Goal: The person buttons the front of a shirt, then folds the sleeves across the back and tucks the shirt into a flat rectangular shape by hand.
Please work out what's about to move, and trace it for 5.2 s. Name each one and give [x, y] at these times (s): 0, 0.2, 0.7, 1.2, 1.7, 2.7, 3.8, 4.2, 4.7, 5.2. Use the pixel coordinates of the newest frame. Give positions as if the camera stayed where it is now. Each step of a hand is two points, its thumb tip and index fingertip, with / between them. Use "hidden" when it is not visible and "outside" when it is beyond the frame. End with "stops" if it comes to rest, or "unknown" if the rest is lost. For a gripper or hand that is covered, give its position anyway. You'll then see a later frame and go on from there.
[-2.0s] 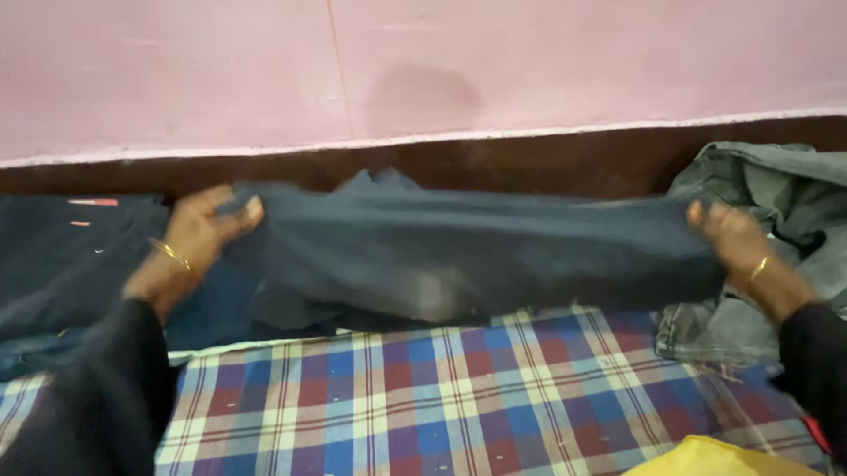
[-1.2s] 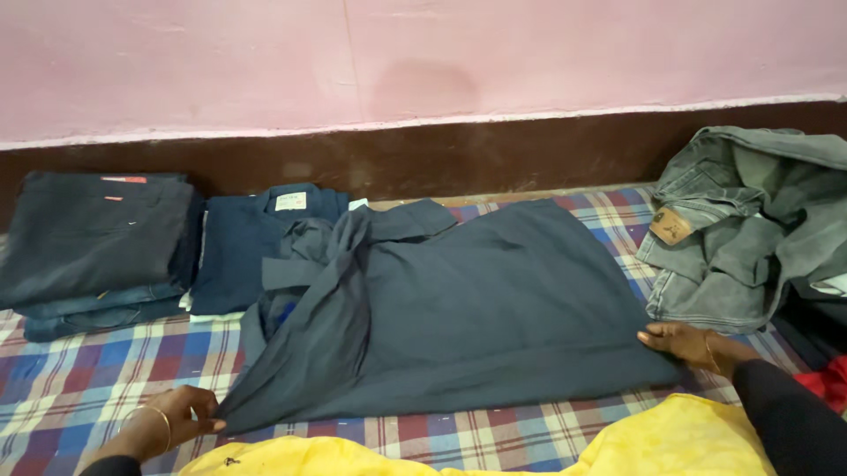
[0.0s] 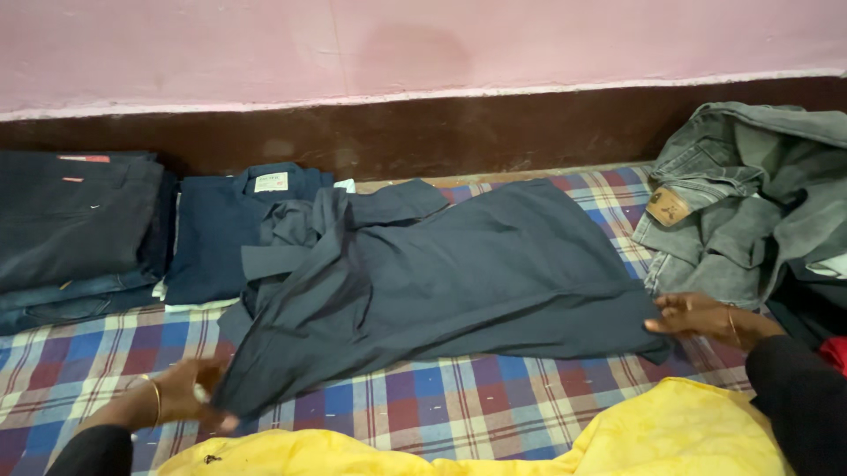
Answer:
dark gray button-up shirt: [450, 284] [456, 283] [432, 245] [447, 313] [450, 316] [446, 307] [437, 310] [437, 310] [437, 310] [444, 306]
left hand: [238, 409]/[232, 359] [225, 424]/[219, 399] [125, 262]/[132, 255] [211, 379]/[207, 361] [275, 355]/[248, 341] [376, 356]/[372, 350] [395, 408]/[383, 326] [380, 393]/[381, 334] [223, 321]/[230, 326] [275, 325]/[253, 304]
right hand: [654, 315]/[655, 302] [661, 343]/[647, 328] [726, 181]/[724, 174] [675, 358]/[672, 351] [649, 327]/[650, 323] [463, 331]/[461, 321] [597, 335]/[601, 300] [474, 338]/[465, 296] [381, 331]/[346, 279] [417, 393]/[388, 372]

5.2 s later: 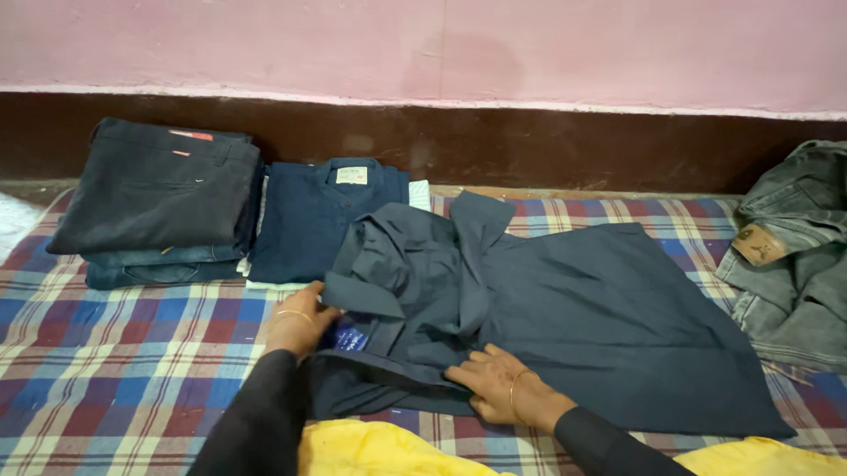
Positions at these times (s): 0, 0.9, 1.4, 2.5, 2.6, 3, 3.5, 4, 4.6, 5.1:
dark gray button-up shirt: [529, 320] [532, 322] [528, 321] [513, 319] [512, 319] [508, 320] [506, 323] [496, 325] [505, 322] [502, 319]
left hand: [341, 314]/[321, 291] [341, 389]/[338, 371] [326, 354]/[301, 311] [309, 336]/[312, 329] [333, 380]/[345, 367] [283, 396]/[260, 409] [281, 378]/[266, 393] [278, 369]/[264, 346] [319, 344]/[343, 366] [321, 344]/[342, 365]
right hand: [477, 402]/[450, 376] [485, 394]/[459, 378] [486, 389]/[460, 376] [468, 386]/[457, 373] [454, 364]/[462, 358] [383, 271]/[387, 258] [528, 371]/[519, 332] [652, 329]/[674, 303] [453, 253]/[460, 258] [572, 298]/[555, 304]

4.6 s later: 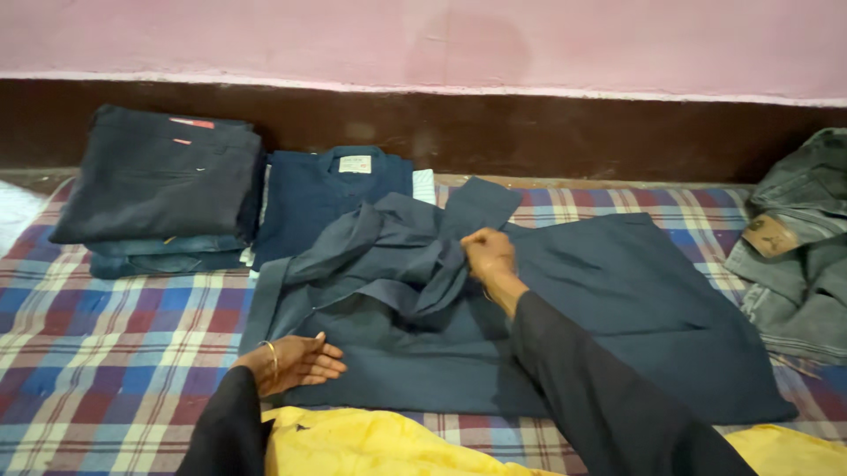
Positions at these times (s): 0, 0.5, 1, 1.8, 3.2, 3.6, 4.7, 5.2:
dark gray button-up shirt: [506, 315] [503, 312] [501, 310] [494, 310] [505, 317] [503, 317] [503, 317] [483, 304]
left hand: [320, 333]/[343, 355] [322, 334]/[343, 355] [321, 334]/[344, 353] [313, 360]/[312, 373] [324, 356]/[317, 376] [370, 329]/[363, 332] [432, 329]/[413, 303] [405, 205]/[400, 182]
right hand: [454, 245]/[461, 250] [573, 291]/[556, 297] [620, 249]/[632, 247] [743, 357]/[744, 374] [466, 280]/[482, 275] [441, 314]/[448, 292] [670, 316]/[672, 282] [614, 250]/[604, 216]

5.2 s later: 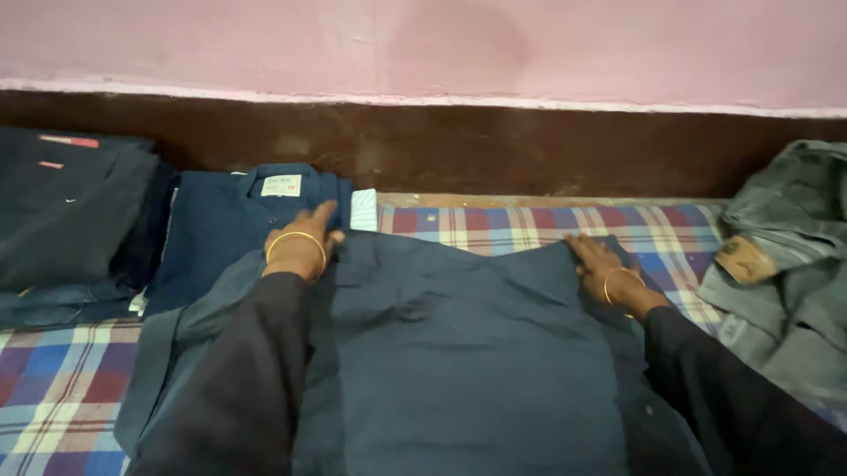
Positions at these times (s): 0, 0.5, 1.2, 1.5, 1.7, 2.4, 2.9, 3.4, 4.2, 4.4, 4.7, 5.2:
dark gray button-up shirt: [430, 360] [456, 365] [442, 362] [448, 382] [453, 385] [441, 388] [454, 384] [457, 382] [450, 374] [455, 376] stops
left hand: [339, 236]/[333, 207] [239, 139]/[226, 128] [153, 209]/[191, 203] [252, 331]/[264, 385] [271, 302]/[289, 367] [269, 314]/[272, 328] [243, 269]/[201, 278] [210, 276]/[208, 267] [185, 287]/[187, 257] [224, 287]/[219, 290] [254, 312]/[210, 287] [230, 321]/[191, 267]
right hand: [580, 270]/[569, 232] [614, 271]/[620, 251] [661, 263]/[657, 253] [678, 309]/[675, 299] [678, 302]/[674, 300] [679, 324]/[692, 296] [681, 341]/[689, 280] [689, 300]/[681, 275] [660, 327]/[666, 285] [659, 319]/[667, 286] [673, 330]/[676, 298] [676, 338]/[675, 312]

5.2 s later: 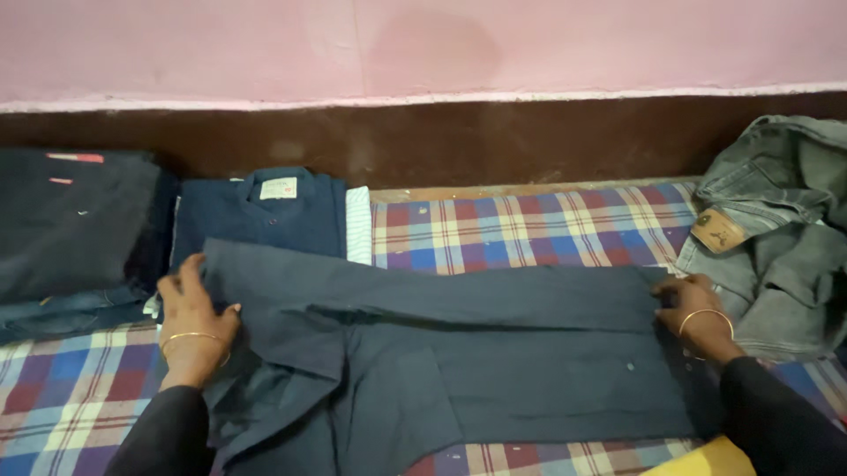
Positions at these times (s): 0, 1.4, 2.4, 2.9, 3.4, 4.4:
left hand: [235, 311]/[197, 261] [330, 306]/[301, 258] [327, 316]/[309, 262] [310, 340]/[309, 309] [272, 310]/[269, 314] [282, 294]/[260, 303]
right hand: [657, 314]/[655, 289] outside/[430, 426] [626, 296]/[627, 283] [639, 302]/[643, 283] [674, 247]/[668, 252] [403, 444]/[383, 431]

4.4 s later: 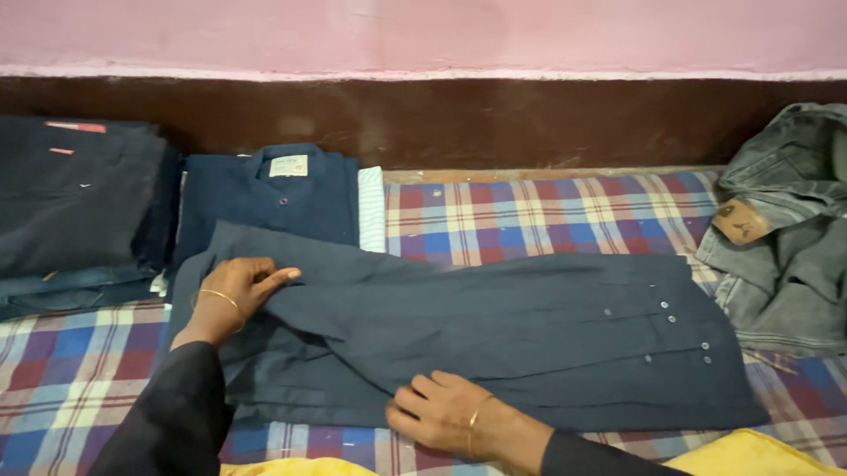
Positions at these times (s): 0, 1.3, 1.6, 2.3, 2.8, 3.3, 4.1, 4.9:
dark gray button-up shirt: [453, 341] [434, 341] [434, 341] [434, 341] [433, 341] [433, 339] [366, 333] [367, 334]
left hand: [295, 274]/[271, 283] [361, 307]/[350, 260] [360, 308]/[340, 258] [412, 327]/[403, 285] [452, 324]/[445, 288] [452, 330]/[446, 293] [392, 294]/[415, 288] [410, 321]/[384, 308]
right hand: [417, 425]/[398, 412] [616, 281]/[635, 257] [660, 291]/[677, 270] [692, 301]/[712, 316] [656, 318]/[711, 322] [660, 318]/[672, 325] [423, 293]/[458, 275] [517, 314]/[524, 283]

